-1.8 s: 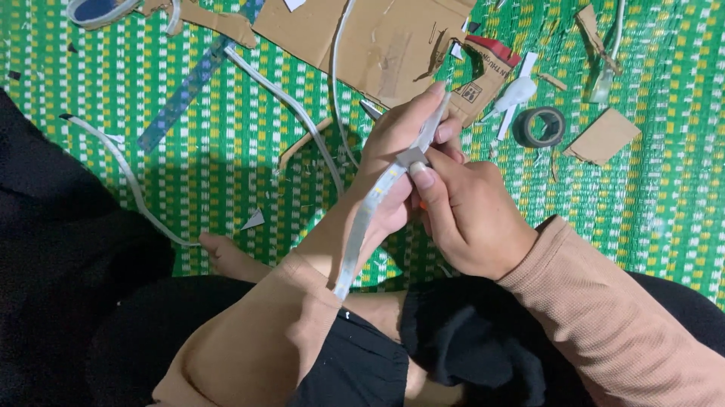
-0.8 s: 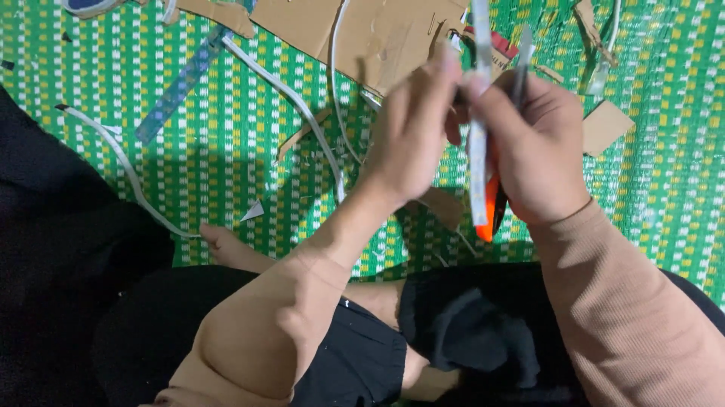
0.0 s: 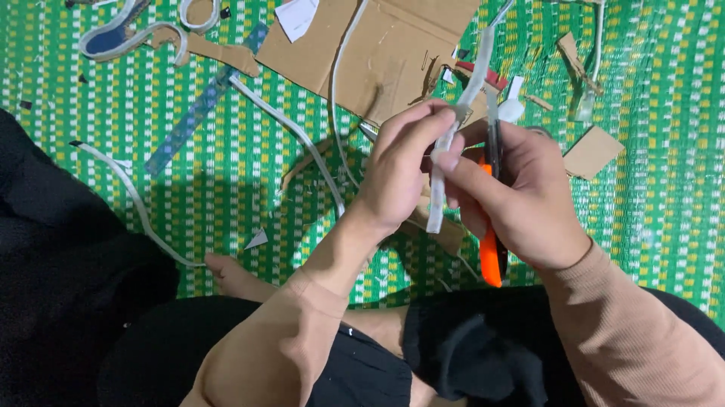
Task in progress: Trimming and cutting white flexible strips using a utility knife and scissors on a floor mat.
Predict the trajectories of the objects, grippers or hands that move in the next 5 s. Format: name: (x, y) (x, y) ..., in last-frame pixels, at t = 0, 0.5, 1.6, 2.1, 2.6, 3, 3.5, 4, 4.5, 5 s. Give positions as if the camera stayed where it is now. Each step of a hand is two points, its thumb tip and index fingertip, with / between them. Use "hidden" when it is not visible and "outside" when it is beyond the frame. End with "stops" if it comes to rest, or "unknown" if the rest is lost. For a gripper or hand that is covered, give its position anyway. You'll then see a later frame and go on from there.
short white LED strip: (459, 114) (430, 122) (486, 181) (448, 181) (444, 178) (429, 169) (420, 177) (414, 184) (416, 200) (462, 168)
orange utility knife: (493, 198) hidden (538, 196) (533, 197) (528, 197) (478, 218) (460, 236) (442, 257) (444, 262) (482, 233)
left hand: (439, 114)/(461, 122) (417, 103)/(434, 124) (494, 146)/(513, 192) (469, 154)/(444, 197) (475, 139)/(467, 179) (448, 123)/(475, 142) (438, 96)/(454, 155) (402, 86)/(433, 153) (427, 96)/(459, 167) (460, 107)/(471, 155)
right hand: (452, 158)/(450, 161) (623, 57)/(609, 63) (520, 119)/(510, 142) (532, 116)/(506, 149) (549, 106)/(500, 148) (481, 164)/(452, 207) (452, 176)/(445, 238) (437, 192)/(425, 248) (437, 202)/(430, 270) (432, 208)/(444, 230)

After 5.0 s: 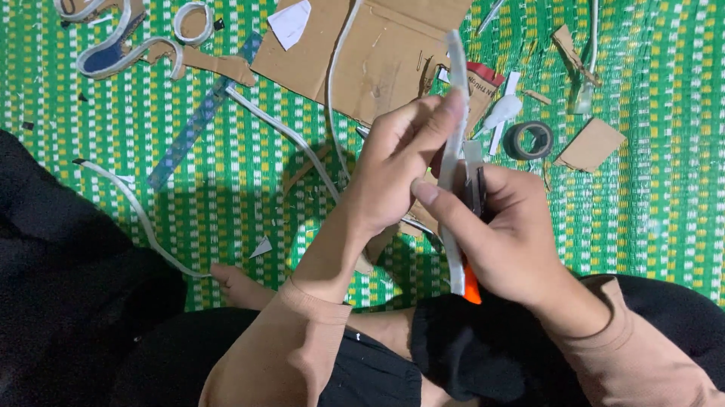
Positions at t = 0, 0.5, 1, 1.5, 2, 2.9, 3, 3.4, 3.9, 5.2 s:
short white LED strip: (450, 162) (414, 164) (421, 177) (418, 180) (418, 185) (408, 185) (407, 182) (421, 182) (418, 186) (426, 165)
orange utility knife: (473, 224) (475, 216) (458, 219) (456, 219) (454, 221) (448, 225) (451, 220) (451, 214) (447, 221) (475, 214)
left hand: (443, 104)/(459, 149) (433, 108)/(459, 137) (442, 115)/(469, 153) (454, 115)/(461, 153) (452, 115)/(460, 158) (449, 122)/(464, 152) (449, 121)/(461, 147) (456, 116)/(492, 126) (456, 124)/(458, 169) (421, 93)/(454, 138)
right hand: (424, 201)/(438, 222) (482, 148)/(457, 205) (460, 168)/(440, 220) (453, 171)/(445, 220) (450, 172)/(444, 222) (443, 182)/(440, 234) (452, 175)/(439, 225) (450, 171)/(444, 219) (444, 180)/(446, 232) (433, 197)/(433, 212)

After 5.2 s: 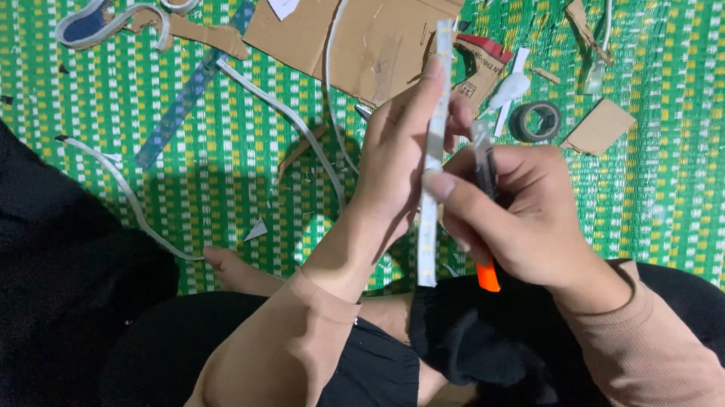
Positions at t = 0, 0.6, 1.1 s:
short white LED strip: (434, 153) (434, 127) (440, 139)
orange utility knife: (485, 206) (464, 221) (451, 220)
left hand: (432, 74)/(465, 124) (451, 92)/(489, 129) (460, 106)/(482, 125)
right hand: (441, 187)/(440, 203) (468, 160)/(444, 224) (442, 177)/(442, 231)

